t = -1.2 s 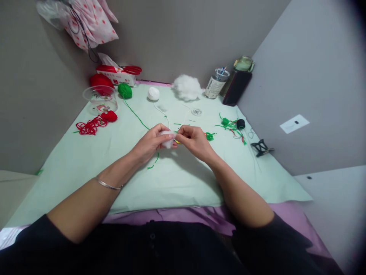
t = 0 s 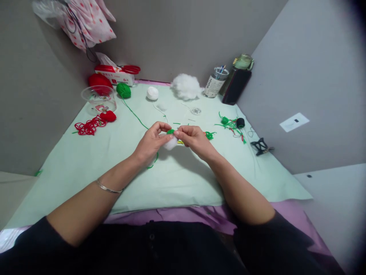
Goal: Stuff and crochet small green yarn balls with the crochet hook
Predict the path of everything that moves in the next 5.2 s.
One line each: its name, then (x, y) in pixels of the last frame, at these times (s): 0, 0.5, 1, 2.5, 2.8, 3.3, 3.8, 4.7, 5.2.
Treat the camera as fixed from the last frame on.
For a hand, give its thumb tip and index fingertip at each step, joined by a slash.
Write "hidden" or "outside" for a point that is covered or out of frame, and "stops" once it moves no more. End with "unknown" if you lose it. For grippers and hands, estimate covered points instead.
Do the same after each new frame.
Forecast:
left hand: (174, 135)/(170, 131) (171, 132)/(166, 131) (170, 136)/(162, 131) (169, 137)/(164, 135) (170, 135)/(164, 136) (174, 135)/(165, 136) (171, 139)/(165, 134) (174, 136)/(171, 128) (171, 133)/(173, 133)
right hand: (172, 130)/(180, 142) (172, 137)/(177, 141) (170, 140)/(174, 144) (174, 138)/(175, 133) (171, 140)/(178, 141) (174, 135)/(182, 141) (167, 135)/(178, 144) (170, 131)/(177, 140) (173, 137)/(177, 142)

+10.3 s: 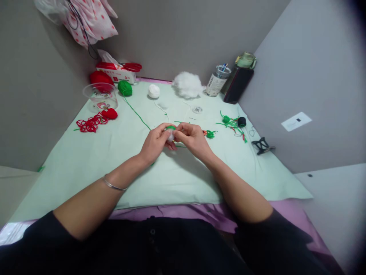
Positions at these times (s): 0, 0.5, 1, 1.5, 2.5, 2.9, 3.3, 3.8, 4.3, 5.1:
left hand: (175, 130)/(177, 130) (175, 132)/(175, 133) (179, 130)/(181, 132) (175, 132)/(174, 132) (173, 128)/(176, 131) (179, 132)/(180, 133) (173, 135)/(174, 133) (172, 129)/(169, 127) stops
right hand: (173, 131)/(178, 138) (174, 138)/(175, 142) (177, 132)/(181, 136) (173, 139)/(173, 143) (175, 133)/(180, 138) (175, 128)/(183, 136) (170, 133)/(175, 142) (175, 132)/(181, 137) (175, 137)/(178, 141) (173, 131)/(181, 139)

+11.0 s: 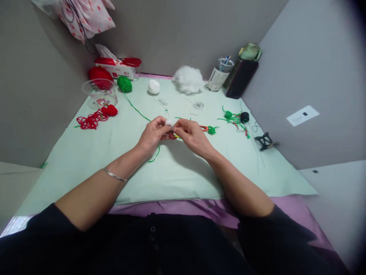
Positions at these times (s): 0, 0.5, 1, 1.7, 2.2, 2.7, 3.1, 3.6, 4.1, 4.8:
small green crochet ball with white stuffing: (170, 125) (169, 125) (172, 124) (171, 124) (168, 126) (131, 100) (139, 106) (159, 115) (164, 122) (166, 123)
yellow-handled crochet hook: (177, 137) (177, 137) (177, 137) (177, 137) (177, 137) (177, 137) (188, 124) (192, 108) (189, 129) (192, 133)
left hand: (174, 127)/(170, 126) (174, 128)/(167, 122) (175, 125)/(168, 121) (174, 123)/(167, 122) (170, 127)/(164, 123) (137, 99)/(125, 94) (145, 106)/(143, 100) (161, 114)/(162, 106) (169, 123)/(163, 119) (169, 125)/(166, 120)
right hand: (173, 129)/(177, 135) (168, 122)/(175, 134) (172, 124)/(179, 133) (171, 125)/(176, 133) (168, 133)/(172, 139) (183, 132)/(177, 130) (191, 131)/(185, 131) (184, 118)/(178, 123) (176, 126)/(168, 132) (175, 128)/(173, 132)

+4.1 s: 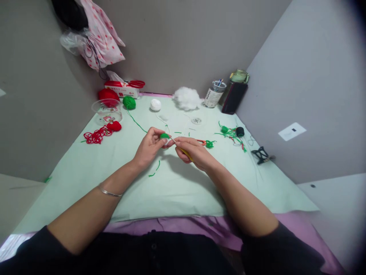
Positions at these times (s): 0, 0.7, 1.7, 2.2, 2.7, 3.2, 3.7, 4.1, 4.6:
small green crochet ball with white stuffing: (165, 138) (166, 139) (166, 140) (162, 131) (168, 139) (172, 141) (169, 139) stops
yellow-handled crochet hook: (185, 152) (187, 153) (177, 156) (185, 161) (183, 142) (184, 143) (184, 144) (182, 153) (187, 157)
left hand: (169, 139)/(164, 135) (169, 141)/(166, 136) (167, 141)/(169, 138) (161, 132)/(162, 130) (170, 138)/(171, 135) (174, 141)/(176, 139) (172, 140)/(171, 136) (168, 139)/(168, 135) (171, 140)/(169, 133)
right hand: (175, 143)/(168, 148) (174, 143)/(173, 148) (169, 152)/(168, 156) (168, 158)/(164, 167) (171, 139)/(176, 140) (172, 140)/(178, 140) (179, 134)/(176, 138) (176, 140)/(171, 146) (174, 143)/(173, 151)

